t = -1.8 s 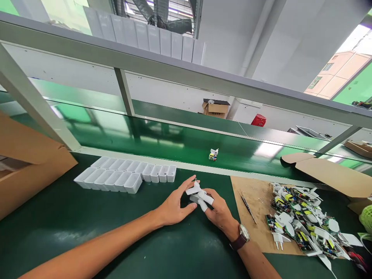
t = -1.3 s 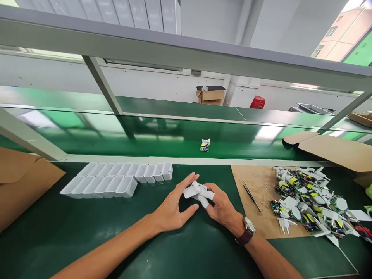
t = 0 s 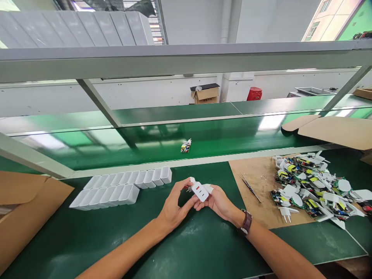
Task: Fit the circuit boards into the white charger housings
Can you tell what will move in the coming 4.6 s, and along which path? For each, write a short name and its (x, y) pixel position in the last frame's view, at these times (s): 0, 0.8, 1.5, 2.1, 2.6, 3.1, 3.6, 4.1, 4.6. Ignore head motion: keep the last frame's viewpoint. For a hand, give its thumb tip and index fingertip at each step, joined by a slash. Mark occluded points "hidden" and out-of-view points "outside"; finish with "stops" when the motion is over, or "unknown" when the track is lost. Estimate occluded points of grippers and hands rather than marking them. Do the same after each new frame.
white charger housing with plug cap: (199, 191) (199, 188) (196, 189) (196, 188) (206, 175) (207, 175) (207, 181) stops
circuit board with white plug cap: (186, 146) (186, 146) (186, 146) (171, 148) (172, 149) (202, 179) (208, 182) (209, 187) (206, 184)
left hand: (192, 196)/(190, 180) (196, 198)/(198, 186) (199, 192)/(200, 184) (173, 153)/(169, 147) (170, 153)/(167, 152) (196, 184)/(199, 171) (205, 185)/(204, 184) (208, 190)/(210, 185) (207, 189)/(209, 187)
right hand: (201, 188)/(195, 193) (203, 195)/(204, 178) (201, 200)/(200, 179) (202, 198)/(199, 188) (206, 189)/(215, 183) (207, 189)/(210, 170) (207, 194)/(206, 179) stops

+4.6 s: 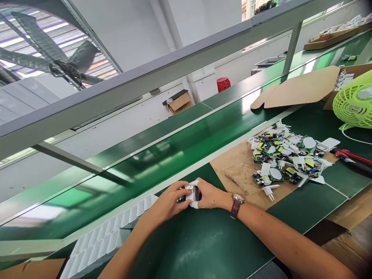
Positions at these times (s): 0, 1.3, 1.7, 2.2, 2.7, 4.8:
white charger housing with plug cap: (194, 193) (204, 170) stops
circuit board with white plug cap: (181, 199) hidden (181, 196) (179, 208) (180, 213) (187, 217)
left hand: (189, 201)/(192, 197) (207, 175)/(204, 169) (178, 196)/(176, 182) (181, 218)/(178, 206) (181, 222)/(178, 207) unknown
right hand: (192, 206)/(189, 193) (197, 208)/(196, 206) (198, 208)/(197, 206) (197, 208)/(199, 203) (266, 175)/(261, 172) (196, 220)/(179, 208)

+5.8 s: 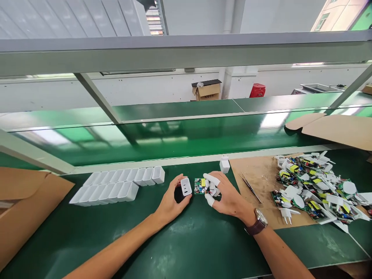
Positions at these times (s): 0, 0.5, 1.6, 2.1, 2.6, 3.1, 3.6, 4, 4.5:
circuit board with white plug cap: (202, 186) (197, 187) (196, 189) (195, 190) (195, 190) (197, 192) (195, 185) (187, 184) (188, 181)
white charger housing: (186, 186) (188, 189) (188, 191) (188, 191) (188, 190) (190, 193) (190, 187) (188, 191) (187, 189)
left hand: (188, 194)/(182, 176) (189, 197)/(185, 178) (188, 198)/(188, 180) (188, 198)/(188, 180) (189, 198)/(187, 180) (189, 200)/(190, 182) (189, 192)/(192, 180) (184, 188)/(186, 171) (185, 196)/(175, 169)
right hand: (211, 193)/(203, 175) (208, 197)/(199, 180) (207, 200)/(196, 185) (208, 200)/(196, 183) (208, 199)/(196, 184) (203, 200)/(194, 186) (208, 188)/(199, 180) (195, 197)/(186, 187) (194, 194)/(186, 188)

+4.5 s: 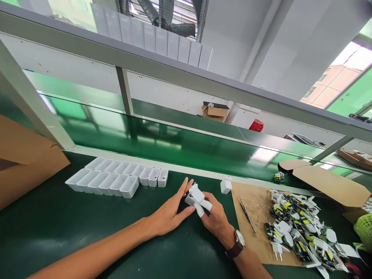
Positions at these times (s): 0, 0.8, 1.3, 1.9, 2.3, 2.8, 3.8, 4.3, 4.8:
circuit board with white plug cap: (196, 192) (192, 197) (191, 198) (194, 200) (196, 201) (198, 202) hidden hidden hidden
white charger housing: (194, 199) (195, 202) (194, 204) (199, 203) (199, 204) (198, 204) (195, 210) (218, 185) (223, 181)
left hand: (191, 206)/(187, 177) (190, 200)/(195, 192) (190, 200)/(193, 193) (197, 210)/(196, 193) (198, 214)/(198, 195) (196, 206)/(194, 198) (193, 218)/(192, 215) (220, 190)/(216, 186) (229, 193)/(230, 171)
right hand: (198, 206)/(192, 198) (196, 211)/(193, 202) (196, 210)/(192, 204) (208, 199)/(197, 204) (207, 198)/(197, 206) (196, 210)/(199, 196) (285, 256)/(266, 253) unknown

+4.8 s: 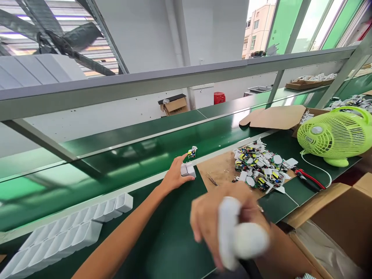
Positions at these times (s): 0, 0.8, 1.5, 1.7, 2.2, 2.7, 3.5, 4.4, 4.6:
circuit board with white plug cap: (192, 153) (188, 154) (168, 166) (174, 200) (168, 211) (168, 206) (150, 191) (124, 201) (125, 201)
white charger housing: (124, 203) (124, 203) (124, 203) (124, 203) (124, 201) (154, 201) (159, 204) (159, 208) (160, 208)
left hand: (192, 177)/(187, 157) (182, 154)/(176, 151) (162, 175)/(160, 168) (164, 210)/(167, 188) (133, 204)/(131, 196) (144, 204)/(148, 204) (163, 212)/(157, 194) (159, 213)/(154, 195) (159, 212)/(155, 194)

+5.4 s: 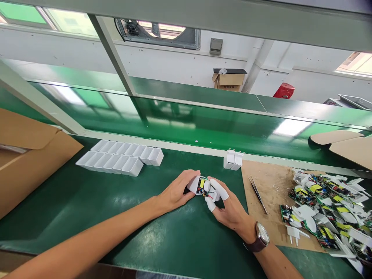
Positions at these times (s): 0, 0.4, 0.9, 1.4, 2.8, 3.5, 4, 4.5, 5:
circuit board with white plug cap: (205, 186) (205, 186) (200, 191) (196, 185) (201, 185) (201, 185) (201, 186) (200, 182) hidden
white charger housing: (196, 184) (196, 185) (195, 192) (192, 195) (210, 188) (208, 189) stops
left hand: (195, 190)/(200, 173) (195, 190)/(200, 173) (197, 196)/(205, 180) (198, 186)/(200, 165) (198, 192)/(200, 171) (199, 193)/(200, 171) (199, 193)/(200, 172) (201, 198)/(199, 167) (203, 196)/(202, 171)
right hand: (211, 199)/(211, 179) (211, 199)/(211, 179) (207, 201)/(208, 181) (203, 197)/(197, 184) (206, 193)/(201, 185) (207, 195)/(205, 186) (206, 194)/(205, 182) (208, 191)/(204, 184) (212, 183)/(204, 184)

